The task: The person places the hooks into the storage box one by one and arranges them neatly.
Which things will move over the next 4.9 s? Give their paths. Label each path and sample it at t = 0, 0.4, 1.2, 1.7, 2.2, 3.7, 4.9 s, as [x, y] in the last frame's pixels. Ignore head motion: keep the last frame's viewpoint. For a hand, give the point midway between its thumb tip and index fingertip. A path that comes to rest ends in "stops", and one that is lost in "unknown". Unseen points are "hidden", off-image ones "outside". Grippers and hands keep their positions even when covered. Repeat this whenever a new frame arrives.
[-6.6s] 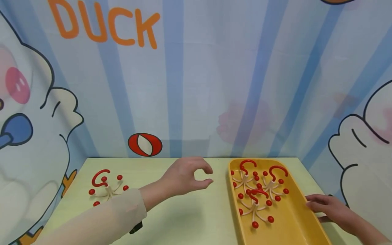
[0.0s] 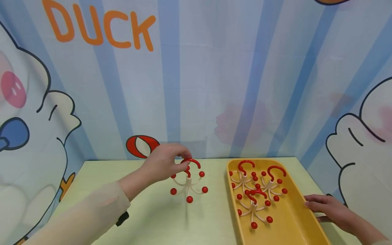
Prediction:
white multi-prong hanger with red hook and red ball tips: [188, 182] [210, 179] [243, 176] [259, 178] [273, 180] [290, 202] [288, 211]
left hand: [189, 159] [211, 156] [245, 152] [261, 155] [276, 158] [292, 180] [293, 190]

